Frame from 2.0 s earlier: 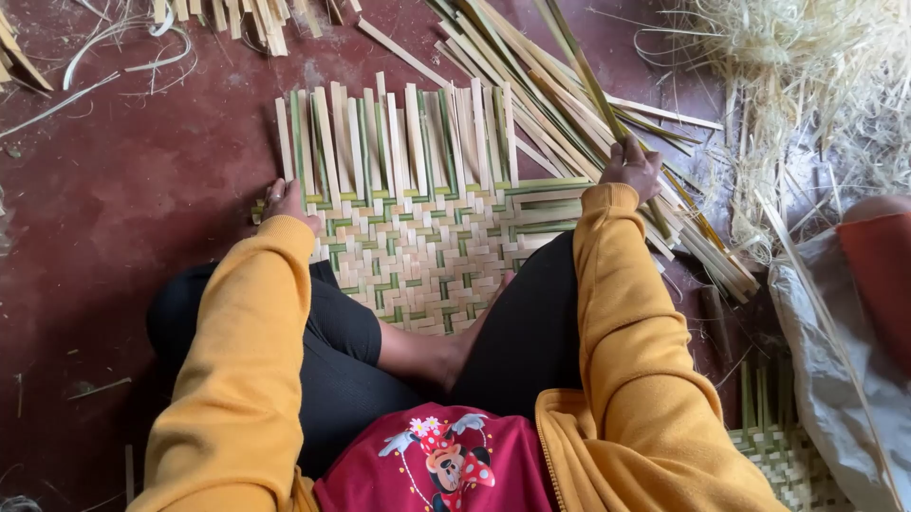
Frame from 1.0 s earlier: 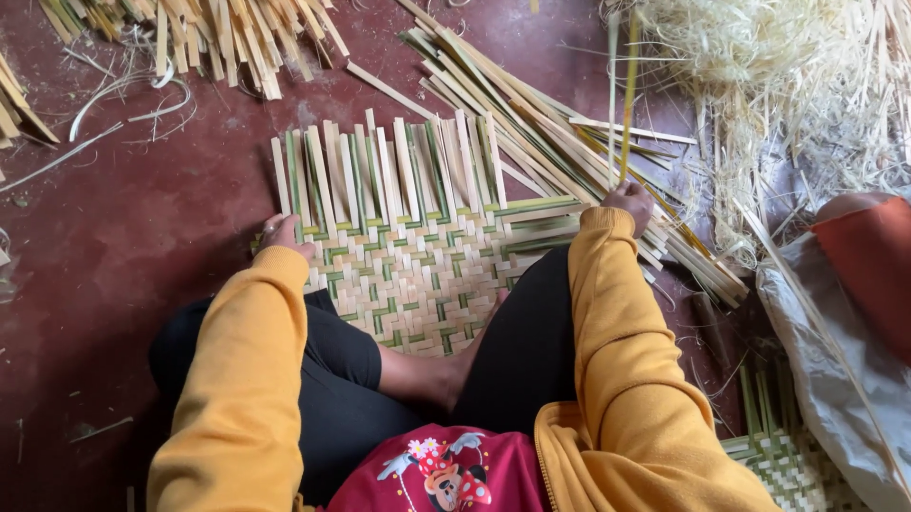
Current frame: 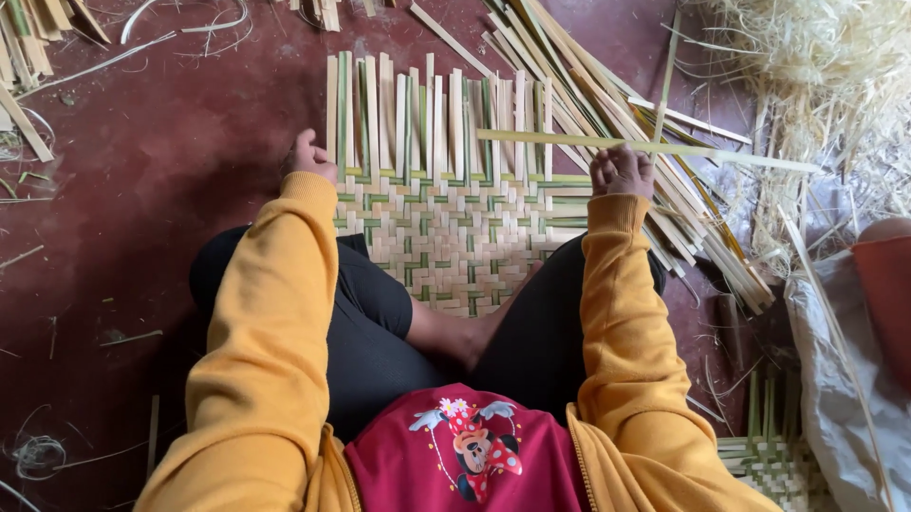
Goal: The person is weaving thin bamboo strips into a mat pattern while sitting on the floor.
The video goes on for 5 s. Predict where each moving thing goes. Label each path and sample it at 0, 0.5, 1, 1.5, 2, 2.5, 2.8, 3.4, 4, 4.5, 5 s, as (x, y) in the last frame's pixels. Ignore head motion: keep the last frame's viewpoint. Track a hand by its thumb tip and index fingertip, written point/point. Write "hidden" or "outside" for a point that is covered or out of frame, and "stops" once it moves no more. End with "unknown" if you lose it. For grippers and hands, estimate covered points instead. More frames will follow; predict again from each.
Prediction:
yellow-green bamboo strip: (641, 146) (594, 134) (572, 118) (492, 142) (411, 81) (391, 54) (398, 53) (471, 103) (451, 168) (459, 164) (498, 92)
left hand: (324, 171)/(311, 137) (340, 139)/(348, 146) (391, 199)/(392, 198) (318, 149)/(308, 139) (242, 130)/(232, 128) (240, 117)/(237, 114) (239, 117)/(236, 114) (271, 121)/(265, 118) (297, 158)/(284, 155) (298, 164)/(298, 155) (308, 150)/(302, 140)
right hand: (621, 143)/(635, 152) (572, 133)/(585, 139) (499, 147)/(513, 151) (596, 137)/(614, 142) (524, 150)/(540, 126) (513, 164)/(517, 144) (523, 174)/(535, 158) (545, 141)/(554, 109) (494, 159)/(507, 139) (485, 171)/(497, 166) (517, 121)/(519, 129)

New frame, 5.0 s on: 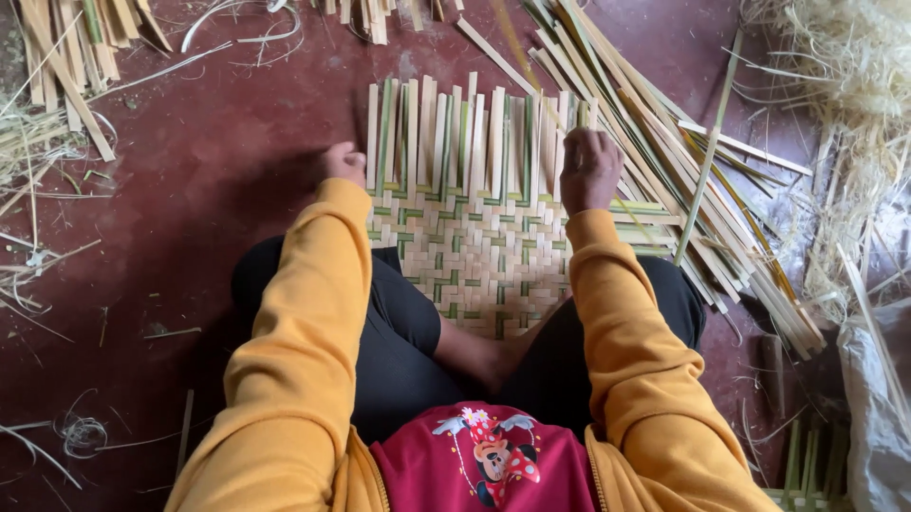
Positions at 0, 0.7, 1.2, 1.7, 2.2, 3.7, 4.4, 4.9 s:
yellow-green bamboo strip: (548, 107) (444, 117) (432, 117) (432, 118) (458, 116) (475, 159) (475, 174) (480, 171)
left hand: (357, 155)/(352, 145) (381, 153)/(380, 146) (388, 161)/(387, 143) (394, 154)/(395, 146) (405, 171)/(391, 175) (401, 180)/(407, 175) (400, 159)/(409, 124) (379, 195)/(368, 156)
right hand: (564, 135)/(566, 143) (418, 138)/(430, 137) (392, 136)/(415, 135) (396, 147)/(412, 146) (431, 128)/(441, 129) (539, 162)/(535, 156) (508, 178)/(506, 178) (423, 188)/(422, 169)

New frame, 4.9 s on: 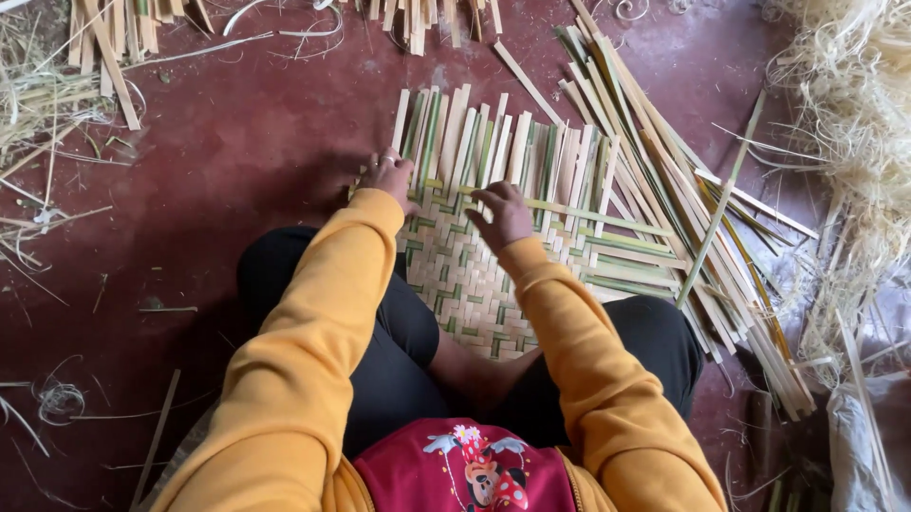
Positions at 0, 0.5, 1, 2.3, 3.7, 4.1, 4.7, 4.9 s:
yellow-green bamboo strip: (524, 202) (523, 208) (524, 211) (537, 242) (517, 216) (510, 202) (499, 240) (502, 234)
left hand: (416, 211)/(410, 171) (405, 206)/(406, 177) (401, 191)/(409, 178) (472, 212)/(474, 212) (473, 203)/(486, 166) (493, 200)/(499, 195) (492, 224)/(499, 225) (495, 221)/(501, 222)
right hand: (466, 214)/(468, 195) (424, 225)/(440, 186) (428, 219)/(441, 189) (488, 187)/(493, 179) (524, 240)/(514, 218) (521, 227)/(517, 215) (508, 196)/(514, 189) (510, 204)/(514, 200)

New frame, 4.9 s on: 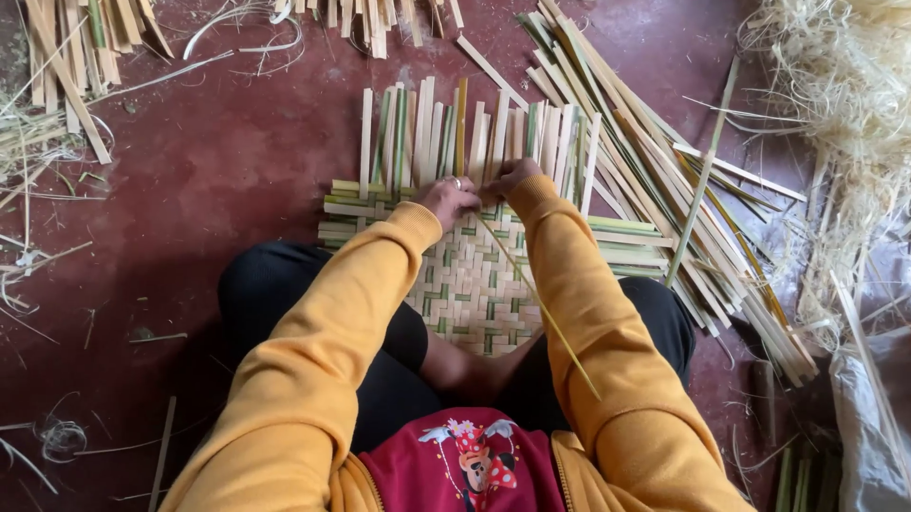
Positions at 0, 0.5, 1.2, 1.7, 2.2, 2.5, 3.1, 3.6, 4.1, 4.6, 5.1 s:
yellow-green bamboo strip: (481, 220) (480, 221) (485, 195) (485, 203) (484, 195) (476, 201) (470, 217) (462, 197) (469, 198) (470, 195) (463, 200)
left hand: (474, 208)/(479, 209) (466, 207)/(475, 205) (467, 188)/(472, 180) (472, 196)/(469, 163) (492, 199)/(499, 192) (474, 201)/(480, 199) (470, 213)/(478, 218) (473, 200)/(471, 188) (469, 201)/(484, 177) (508, 204)/(518, 198) (499, 214)/(509, 217)
right hand: (486, 191)/(491, 187) (469, 192)/(481, 190) (493, 193)/(489, 185) (510, 212)/(497, 203) (508, 234)/(507, 224) (500, 200)/(491, 186) (489, 177)/(497, 174) (485, 193)/(484, 188) (522, 206)/(506, 197) (521, 257)/(511, 256) (518, 174)/(526, 173)

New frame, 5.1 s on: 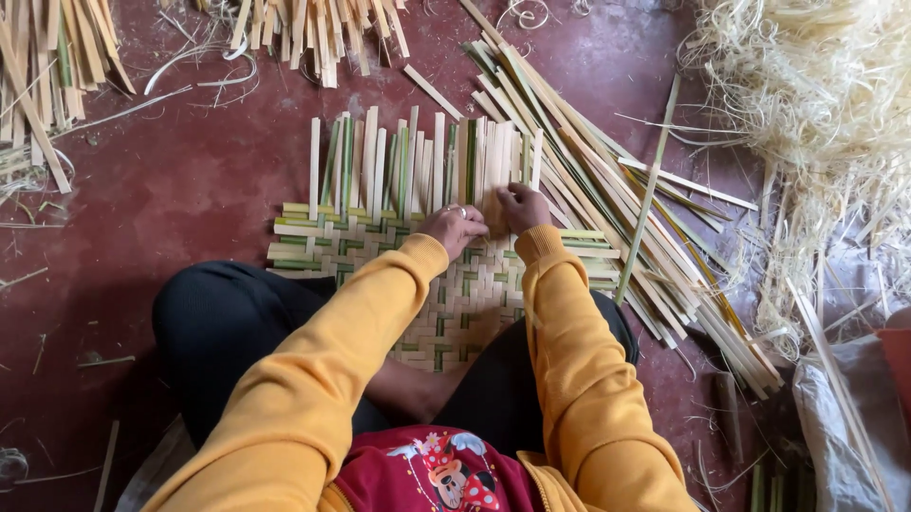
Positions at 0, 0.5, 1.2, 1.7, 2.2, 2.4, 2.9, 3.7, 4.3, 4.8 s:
left hand: (477, 233)/(487, 236) (485, 215)/(488, 211) (475, 217)/(493, 181) (509, 221)/(517, 218) (501, 223)/(505, 227) (511, 214)/(512, 214) (486, 238)/(510, 204) (390, 233)/(399, 189) (337, 232)/(339, 215) (357, 237)/(356, 228)
right hand: (494, 193)/(502, 193) (495, 220)/(496, 211) (517, 222)/(518, 218) (622, 179)/(626, 178) (513, 187)/(526, 182) (523, 216)/(530, 206) (530, 216)/(523, 200) (491, 236)/(509, 202) (549, 198)/(556, 192) (646, 251)/(642, 253)

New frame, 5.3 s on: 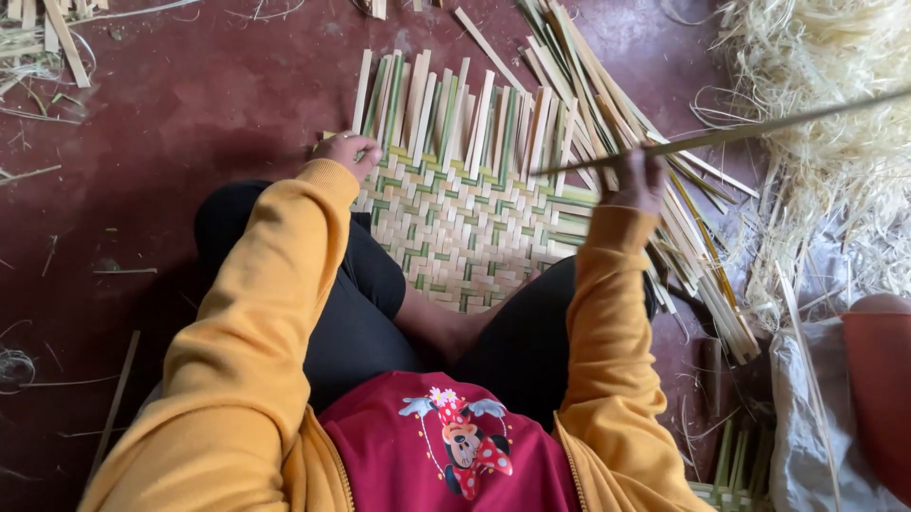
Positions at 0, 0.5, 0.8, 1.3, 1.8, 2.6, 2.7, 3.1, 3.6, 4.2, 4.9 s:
long green bamboo strip: (719, 137) (332, 119) (414, 159) (451, 152) (458, 154) (476, 143) (478, 145) (472, 146) (458, 148) (572, 93) (611, 110)
left hand: (378, 154)/(378, 151) (396, 139)/(394, 123) (341, 119)/(336, 111) (337, 121)/(307, 114) (373, 178)/(352, 137) (392, 181)/(391, 135) (389, 183)/(391, 137) (377, 190)/(390, 141) (372, 194)/(386, 142) (386, 213)/(387, 148) (396, 215)/(383, 147)
right hand: (632, 146)/(643, 145) (475, 205)/(469, 191) (534, 193)/(529, 186) (543, 173)/(556, 157) (463, 187)/(488, 160) (470, 184)/(494, 152) (471, 182)/(496, 152) (472, 180)/(496, 155) (484, 171)/(497, 152) (598, 142)/(599, 141) (665, 177)/(685, 172)

